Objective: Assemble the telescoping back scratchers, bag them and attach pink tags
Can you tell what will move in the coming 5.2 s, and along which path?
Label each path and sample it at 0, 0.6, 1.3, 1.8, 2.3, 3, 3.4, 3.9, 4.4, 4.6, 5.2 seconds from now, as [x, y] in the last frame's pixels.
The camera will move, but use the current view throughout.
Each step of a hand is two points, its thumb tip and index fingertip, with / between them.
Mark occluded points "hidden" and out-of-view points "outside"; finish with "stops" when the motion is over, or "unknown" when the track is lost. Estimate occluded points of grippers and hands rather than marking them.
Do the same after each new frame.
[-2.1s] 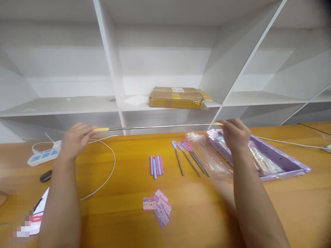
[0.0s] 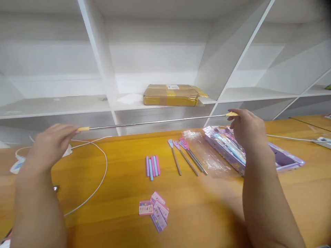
yellow telescoping back scratcher: [155, 122] [151, 130] [147, 144] [149, 148] [149, 151] [150, 144] [154, 126] [162, 122] [158, 124] [157, 126] [149, 147]
left hand: [73, 131]/[81, 130] [106, 135]/[115, 134] [130, 148]/[134, 146] [135, 154]/[137, 150] [140, 154]/[140, 151] [128, 145]/[129, 144] [90, 131]/[89, 130] [88, 131]/[88, 130] [81, 135]/[79, 135] [80, 137]/[78, 137] [131, 148]/[135, 148]
right hand: [236, 119]/[226, 111] [194, 129]/[186, 126] [170, 144]/[168, 143] [171, 144]/[168, 142] [166, 149]/[167, 148] [174, 144]/[176, 144] [220, 123]/[212, 123] [236, 118]/[232, 114] [232, 122]/[226, 117] [232, 121]/[226, 117] [178, 141]/[169, 137]

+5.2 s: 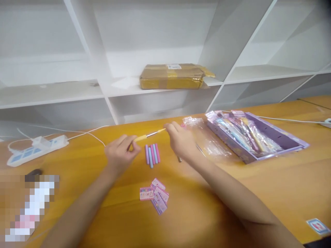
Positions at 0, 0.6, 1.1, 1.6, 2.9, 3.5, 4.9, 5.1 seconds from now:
yellow telescoping back scratcher: [147, 136] [145, 143] [149, 149] [148, 148] [163, 169] [166, 167] [174, 162] [170, 165]
clear plastic bag: hidden hidden [208, 137] [204, 136] [146, 189] [139, 176] [126, 159] [123, 159]
left hand: [126, 138]/[132, 137] [134, 151]/[136, 151] [140, 159]/[142, 157] [139, 160]/[141, 154] [168, 202]/[168, 192] [167, 196]/[167, 198] [141, 159]/[141, 161] [142, 160]/[142, 161]
right hand: [178, 128]/[169, 124] [181, 134]/[181, 132] [212, 142]/[216, 140] [217, 141]/[217, 143] [160, 207]/[149, 205] [164, 178]/[160, 179] [180, 164]/[179, 164] [176, 167]/[176, 166]

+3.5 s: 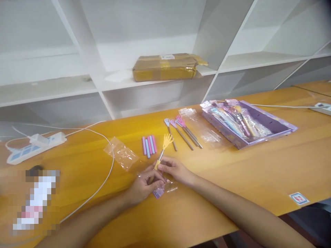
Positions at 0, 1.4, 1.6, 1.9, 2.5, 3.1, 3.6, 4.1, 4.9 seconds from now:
yellow telescoping back scratcher: [161, 156] [169, 151] [165, 155] [162, 155] [159, 157] [158, 159] [146, 154] [141, 157] [138, 158]
clear plastic bag: [136, 165] [122, 151] [120, 151] [126, 153] [126, 155] [129, 157] [126, 154] [115, 158] [120, 156]
left hand: [162, 182]/[163, 183] [137, 149]/[138, 152] [138, 151]/[139, 152] [141, 153]/[140, 152] [144, 155]/[146, 155] [147, 158]/[145, 156] [139, 154]/[137, 152] [144, 157]/[142, 157] [147, 159]/[148, 159]
right hand: [158, 165]/[156, 167] [174, 153]/[174, 153] [171, 155]/[171, 155] [167, 158]/[165, 156] [165, 159]/[160, 148] [163, 161]/[160, 147] [167, 153]/[168, 159] [167, 157]/[166, 164] [163, 161]/[164, 161]

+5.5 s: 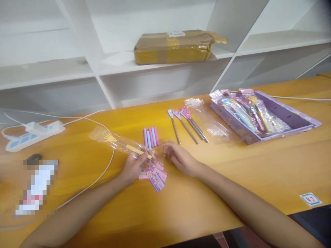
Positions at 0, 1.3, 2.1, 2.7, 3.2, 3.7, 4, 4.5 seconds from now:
yellow telescoping back scratcher: [128, 147] [142, 150] [144, 152] [146, 173] [161, 218] [157, 212] [156, 213] [157, 208]
clear plastic bag: [123, 145] [137, 143] [138, 145] [144, 166] [161, 209] [157, 204] [155, 204] [156, 200]
left hand: [148, 153]/[149, 154] [161, 172]/[161, 167] [159, 171]/[162, 168] [140, 145]/[141, 148] [162, 176]/[162, 174] [154, 163]/[150, 171] [151, 158]/[147, 172] [149, 160]/[149, 171]
right hand: [168, 154]/[160, 147] [159, 165]/[158, 157] [158, 164]/[158, 160] [156, 200]/[162, 201] [176, 202]/[181, 202] [161, 182]/[164, 171] [158, 188]/[163, 173] [161, 178]/[160, 169]

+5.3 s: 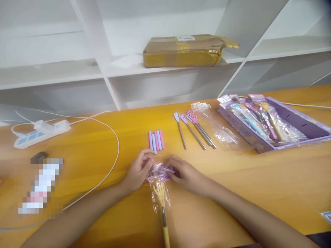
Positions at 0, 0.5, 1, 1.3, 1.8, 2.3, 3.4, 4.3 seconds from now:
yellow telescoping back scratcher: [164, 216] [167, 221] [167, 219] [168, 216] [168, 215] [169, 214] [171, 223] [174, 225]
clear plastic bag: [163, 207] [166, 210] [166, 209] [167, 208] [168, 205] [169, 205] [170, 213] [173, 215]
pink paper tag: [167, 170] [175, 158] [167, 162] [164, 165] [165, 162] [168, 159] [164, 173] [166, 174]
left hand: [153, 160]/[154, 156] [158, 166]/[165, 165] [153, 161]/[166, 163] [150, 160]/[165, 162] [147, 158]/[166, 160] [145, 155]/[167, 161] [147, 157]/[168, 160] [156, 168]/[170, 156]
right hand: [169, 173]/[168, 174] [179, 157]/[176, 160] [173, 162]/[173, 160] [171, 165]/[167, 163] [173, 163]/[170, 162] [175, 159]/[176, 161] [172, 174]/[165, 172] [170, 165]/[168, 154]

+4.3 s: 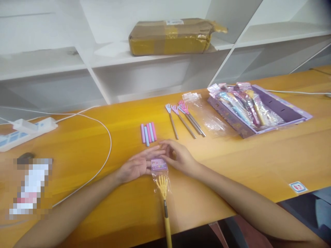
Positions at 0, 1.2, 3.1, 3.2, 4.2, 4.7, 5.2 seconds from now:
yellow telescoping back scratcher: [166, 209] [166, 215] [246, 87] [254, 106] stops
clear plastic bag: [165, 201] [164, 206] [243, 82] [252, 103] stops
pink paper tag: [159, 165] [157, 171] hidden [242, 86] stops
left hand: [147, 160]/[161, 147] [154, 165]/[161, 160] [147, 156]/[157, 172] [148, 157]/[156, 172] [134, 135]/[139, 133] [140, 143]/[145, 143] [139, 136]/[137, 131]
right hand: [162, 155]/[159, 146] [163, 170]/[156, 171] [238, 86]/[241, 89] [234, 88]/[236, 89] [194, 100]/[193, 107] [182, 106]/[186, 110] [177, 115]/[182, 114]

